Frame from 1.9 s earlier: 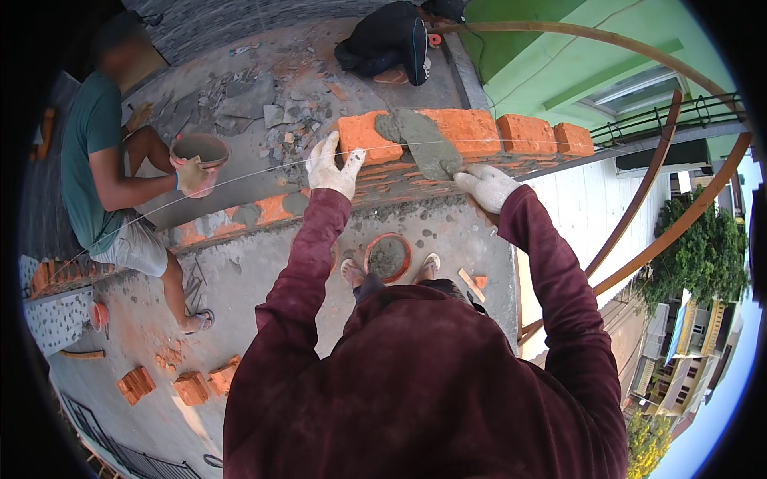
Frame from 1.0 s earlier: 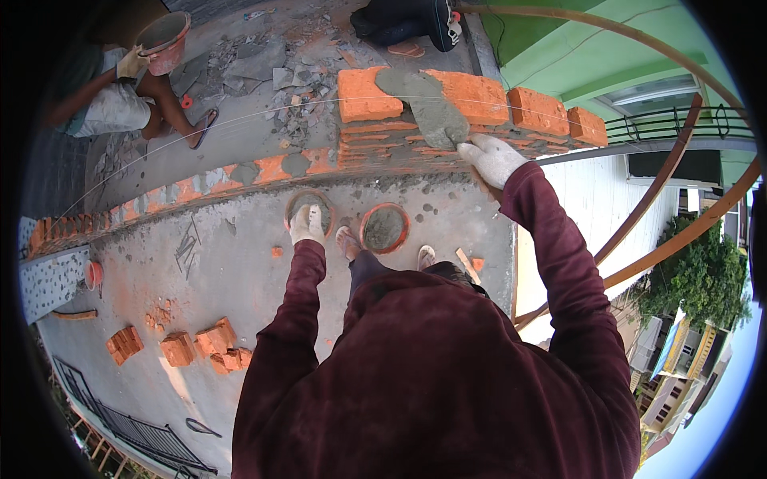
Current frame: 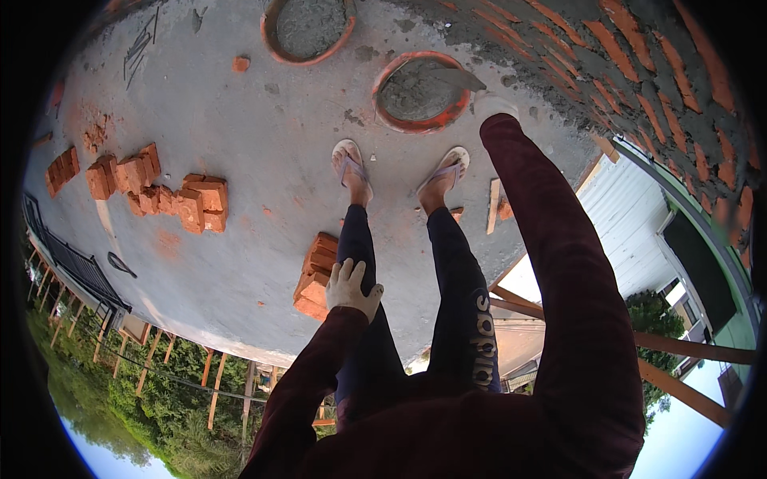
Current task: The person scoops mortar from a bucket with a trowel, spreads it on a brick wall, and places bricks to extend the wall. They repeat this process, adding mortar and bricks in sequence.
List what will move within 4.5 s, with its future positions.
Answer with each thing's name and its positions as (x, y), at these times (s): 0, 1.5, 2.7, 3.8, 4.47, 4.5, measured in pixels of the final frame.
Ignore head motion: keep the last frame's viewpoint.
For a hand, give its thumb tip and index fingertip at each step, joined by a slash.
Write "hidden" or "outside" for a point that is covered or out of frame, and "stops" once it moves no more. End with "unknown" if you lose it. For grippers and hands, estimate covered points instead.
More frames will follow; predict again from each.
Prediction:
steel trowel with wooden handle: (460, 79) (572, 207) hidden hidden hidden hidden
left hand: (377, 287)/(359, 261) (349, 255)/(337, 231) (334, 203)/(325, 193) (313, 110)/(312, 108) (312, 122)/(309, 116) (315, 119)/(311, 114)
right hand: (481, 104)/(483, 100) (600, 296)/(600, 280) unknown

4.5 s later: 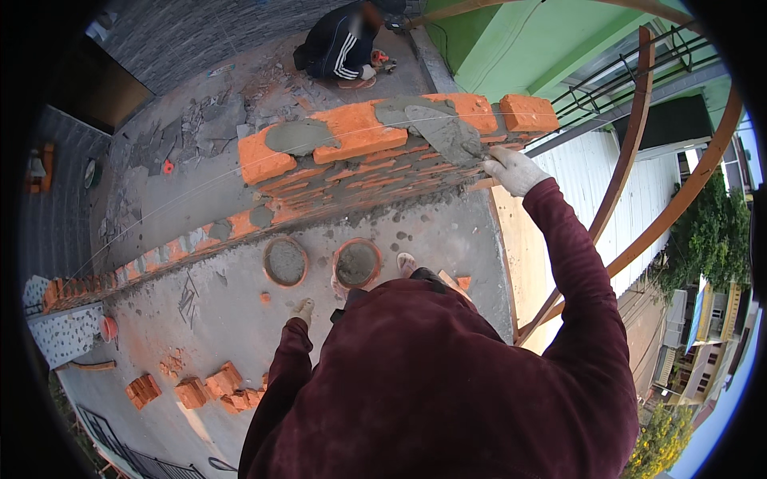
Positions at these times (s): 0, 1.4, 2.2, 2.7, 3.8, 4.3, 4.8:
steel trowel with wooden handle: (454, 139) (366, 247) (362, 265) (363, 269) (291, 95) (295, 144) (326, 183)
left hand: (311, 305)/(310, 304) (412, 354)/(396, 352) (409, 365)/(397, 362) (402, 358)/(390, 356) (275, 337)/(275, 339) (283, 299)/(283, 298) (284, 325)/(283, 328)
right hand: (480, 165)/(485, 164) (387, 247)/(384, 242) (379, 273)/(379, 269) (392, 272)/(388, 268) (350, 122)/(345, 109) (326, 139)/(349, 141) (341, 227)/(343, 230)

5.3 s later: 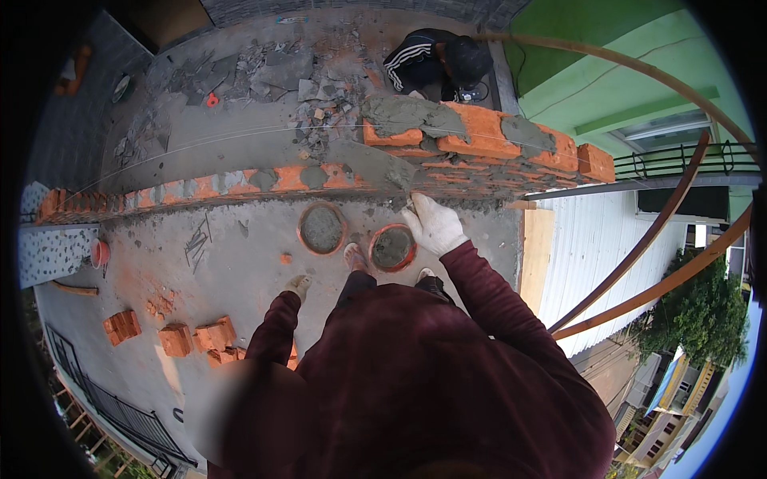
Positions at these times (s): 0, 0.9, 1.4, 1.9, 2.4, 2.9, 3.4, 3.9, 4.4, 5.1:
steel trowel with wooden handle: (383, 170) (428, 238) (394, 241) (398, 251) (398, 251) (434, 252) (527, 141) (546, 115) (492, 164) (417, 234)
left hand: (311, 278)/(306, 277) (415, 340)/(389, 331) (410, 347)/(398, 338) (404, 350)/(393, 340) (403, 352)/(394, 342) (396, 343)/(385, 335) (351, 323)/(338, 317) (366, 332)/(356, 331) (366, 296)/(358, 291) (407, 246)/(372, 238)
right hand: (406, 212)/(414, 198) (450, 248)/(450, 244) (411, 250)/(412, 246) (412, 265)/(413, 261) (419, 267)/(417, 263) (465, 273)/(464, 268) (564, 196)/(557, 184) (562, 182)/(567, 170) (513, 204)/(510, 198) (436, 246)/(432, 236)

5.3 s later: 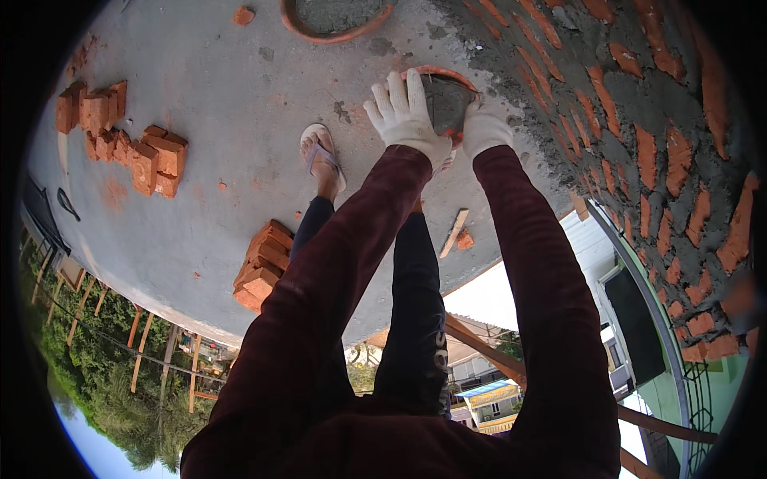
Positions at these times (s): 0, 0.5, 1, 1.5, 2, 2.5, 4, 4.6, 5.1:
steel trowel with wooden handle: (453, 101) (448, 118) (434, 129) (443, 139) (704, 414) hidden hidden hidden hidden
orange mortar bucket: (440, 104) (432, 113) (443, 120) (421, 108) stops
left hand: (436, 132)/(390, 72) (386, 130)/(383, 106) (407, 144)/(409, 124) (343, 141)/(334, 108) (262, 218)/(251, 180) (255, 256)/(243, 212) (266, 52)/(281, 36) (266, 15)/(283, 4) (250, 16)/(266, 8)
right hand: (466, 131)/(475, 109) (470, 152)/(475, 141) (430, 173)/(433, 169) (463, 205)/(469, 198) (647, 464)/(655, 452) unknown

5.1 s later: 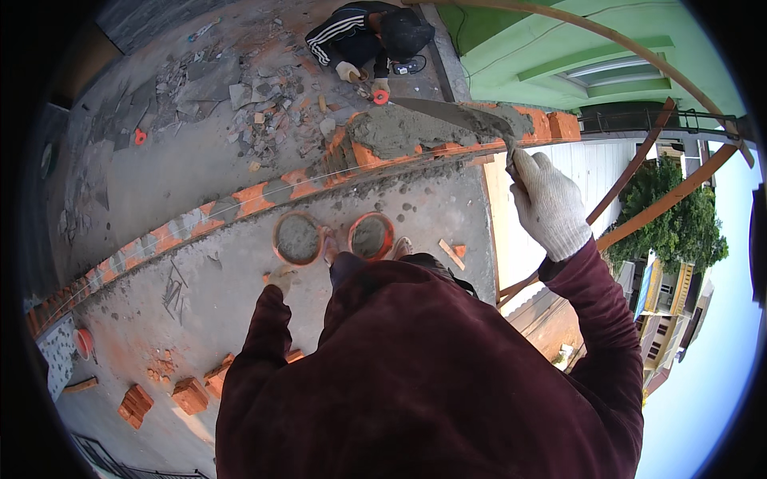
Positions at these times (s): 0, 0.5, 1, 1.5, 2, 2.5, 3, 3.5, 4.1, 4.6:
steel trowel with wooden handle: (467, 117) (511, 106) (405, 184) (494, 154) (412, 219) (373, 216) (416, 251) (395, 306) (442, 306) (576, 193)
orange clay brick: hidden hidden hidden hidden hidden (407, 364) (408, 364) (406, 365) (442, 361) (518, 267)
left hand: (296, 275)/(295, 268) (305, 268)/(303, 263) (295, 286)/(291, 278) (377, 327)/(365, 323) (413, 332)/(401, 330) (458, 363)/(451, 373) (402, 348)/(383, 367) (406, 367)/(390, 378) (468, 412)/(415, 389) (507, 309)/(540, 246)
right hand: (519, 185)/(514, 157) (559, 149)/(552, 130) (442, 223)/(445, 205) (509, 190)/(507, 182) (438, 238)/(435, 229) (407, 225)/(400, 216) (446, 260)/(442, 253) (422, 313)/(421, 309) (468, 328)/(450, 324) (551, 260)/(545, 237)

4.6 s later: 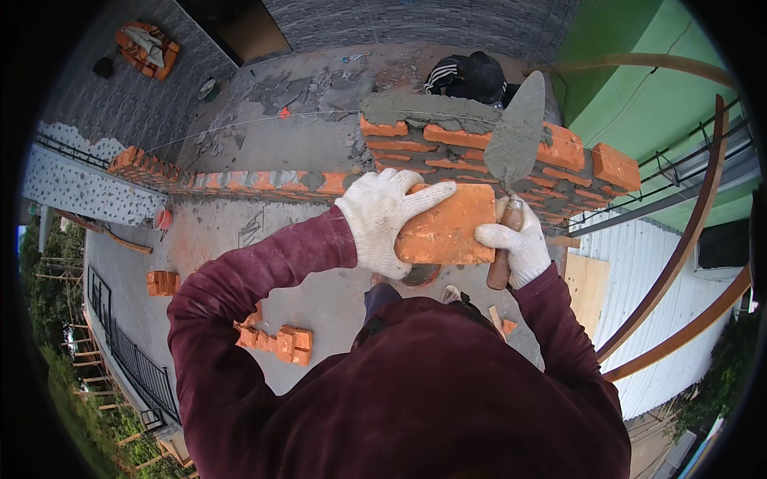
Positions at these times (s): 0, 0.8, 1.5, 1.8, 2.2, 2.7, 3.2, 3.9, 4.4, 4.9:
steel trowel with wooden handle: (515, 138) (514, 287) (491, 211) (477, 119) (414, 64) (467, 93) (450, 76) (412, 76) (404, 75) (396, 88)
orange clay brick: (445, 224) (424, 102) (430, 105) (416, 104) (408, 105) (415, 107) (412, 109) (407, 113) (412, 113) (416, 116)
left hand: (406, 258)/(447, 178) (396, 121)/(428, 80) (402, 126)/(432, 82) (380, 104)/(399, 77) (383, 101)/(396, 84) (381, 103)/(391, 88) (380, 104)/(390, 85) (381, 106)/(387, 84) (379, 107)/(386, 92) (377, 108)/(386, 90)
right hand: (482, 221)/(490, 202) (478, 291)/(478, 292) (446, 239)/(451, 248) (436, 180)/(466, 172) (407, 119)/(424, 101) (460, 126)/(465, 131) (426, 126)/(454, 117) (386, 138)/(408, 114) (388, 129)/(406, 107) (379, 135)/(393, 126)

